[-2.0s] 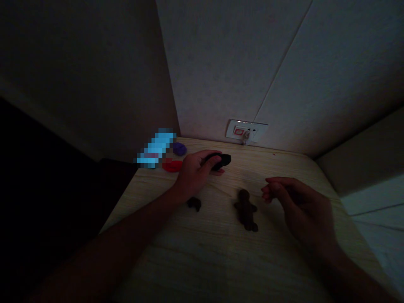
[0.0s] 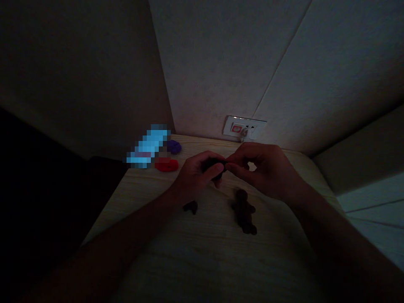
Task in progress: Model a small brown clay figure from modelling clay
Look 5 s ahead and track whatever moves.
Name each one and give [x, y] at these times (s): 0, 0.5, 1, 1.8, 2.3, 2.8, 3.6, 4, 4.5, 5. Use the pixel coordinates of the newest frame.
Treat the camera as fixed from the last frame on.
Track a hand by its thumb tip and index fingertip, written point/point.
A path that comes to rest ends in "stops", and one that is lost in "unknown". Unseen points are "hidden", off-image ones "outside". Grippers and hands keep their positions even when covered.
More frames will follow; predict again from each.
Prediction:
black clay lump: [213, 166] [209, 172] [208, 174] [209, 172] [208, 173] [204, 169] [203, 166] [205, 167] [211, 170] [211, 166]
left hand: [227, 165]/[226, 163] [223, 166]/[216, 169] [222, 169]/[222, 177] [219, 164]/[219, 171] [224, 170]/[222, 179] [222, 169]/[219, 178] [213, 165]/[214, 167] [214, 166]/[215, 169] [219, 170]/[218, 172] [220, 145]/[219, 152]
right hand: [226, 167]/[226, 169] [226, 168]/[226, 172] [225, 170]/[222, 174] [227, 169]/[229, 163] [223, 172]/[220, 174] [222, 170]/[223, 175] [234, 151]/[235, 155] [231, 155]/[244, 159] [250, 133]/[255, 169] [253, 164]/[253, 170]

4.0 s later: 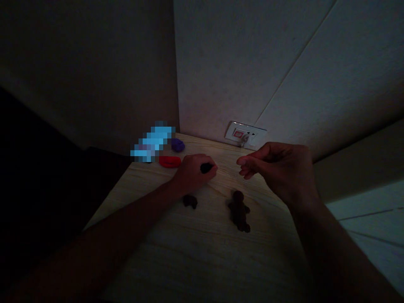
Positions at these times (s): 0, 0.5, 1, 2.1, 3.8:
left hand: [215, 167]/[215, 170] [219, 171]/[218, 173] [223, 148]/[220, 154] [217, 170]/[218, 180] [248, 104]/[278, 131]
right hand: [235, 157]/[246, 163] [254, 140]/[254, 173] [252, 168]/[252, 173] [250, 178]/[251, 183] [246, 154]/[228, 139]

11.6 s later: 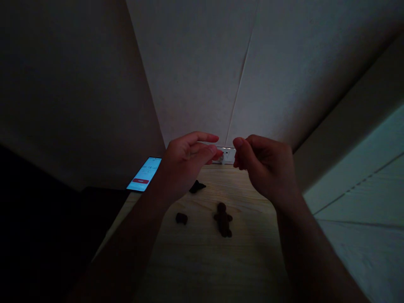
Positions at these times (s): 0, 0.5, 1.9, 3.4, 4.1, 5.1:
left hand: [222, 143]/[222, 141] [225, 143]/[225, 141] [222, 144]/[223, 155] [229, 150]/[224, 139] [215, 135]/[220, 140] [222, 145]/[220, 149]
right hand: [231, 142]/[235, 162] [226, 149]/[227, 146] [228, 155]/[225, 140] [225, 163]/[217, 147] [234, 141]/[237, 152] [233, 155]/[232, 149]

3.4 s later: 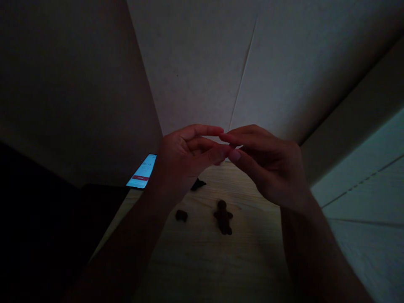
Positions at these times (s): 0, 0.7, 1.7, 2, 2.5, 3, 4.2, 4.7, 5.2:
tiny bit of black clay: hidden hidden [232, 148] hidden hidden hidden hidden [250, 135] hidden
left hand: [231, 145]/[226, 134] [217, 130]/[222, 136] [225, 140]/[223, 144] [225, 139]/[225, 148] stops
right hand: [227, 158]/[220, 141] [237, 136]/[240, 148] [237, 150]/[235, 144] [236, 144]/[241, 151] [251, 130]/[245, 156] [251, 128]/[239, 147] [260, 121]/[249, 145] [249, 128]/[241, 127] [245, 136]/[257, 131]

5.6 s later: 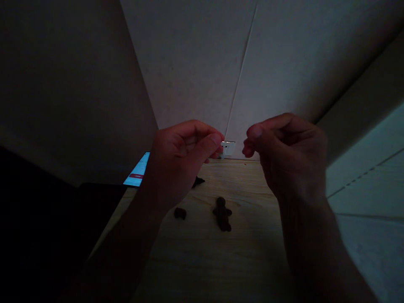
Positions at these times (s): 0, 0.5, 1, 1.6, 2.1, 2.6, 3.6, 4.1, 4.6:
brown clay figure: [222, 214] [222, 214] [222, 214] [223, 216] [223, 219] [222, 215] [218, 200] stops
tiny bit of black clay: hidden hidden [252, 150] hidden hidden hidden hidden [235, 190] hidden
left hand: [223, 133]/[224, 145] [222, 133]/[222, 144] [226, 182]/[219, 178] [219, 198]/[220, 206] [225, 216]/[225, 201] [227, 215]/[224, 198] [222, 205]/[219, 190] stops
right hand: [246, 126]/[256, 130] [250, 119]/[250, 125] [253, 146]/[249, 155] [231, 242]/[229, 244] [233, 251]/[230, 255] [240, 202]/[238, 201] [233, 197]/[237, 192] [234, 192]/[234, 187] [236, 187]/[235, 190]

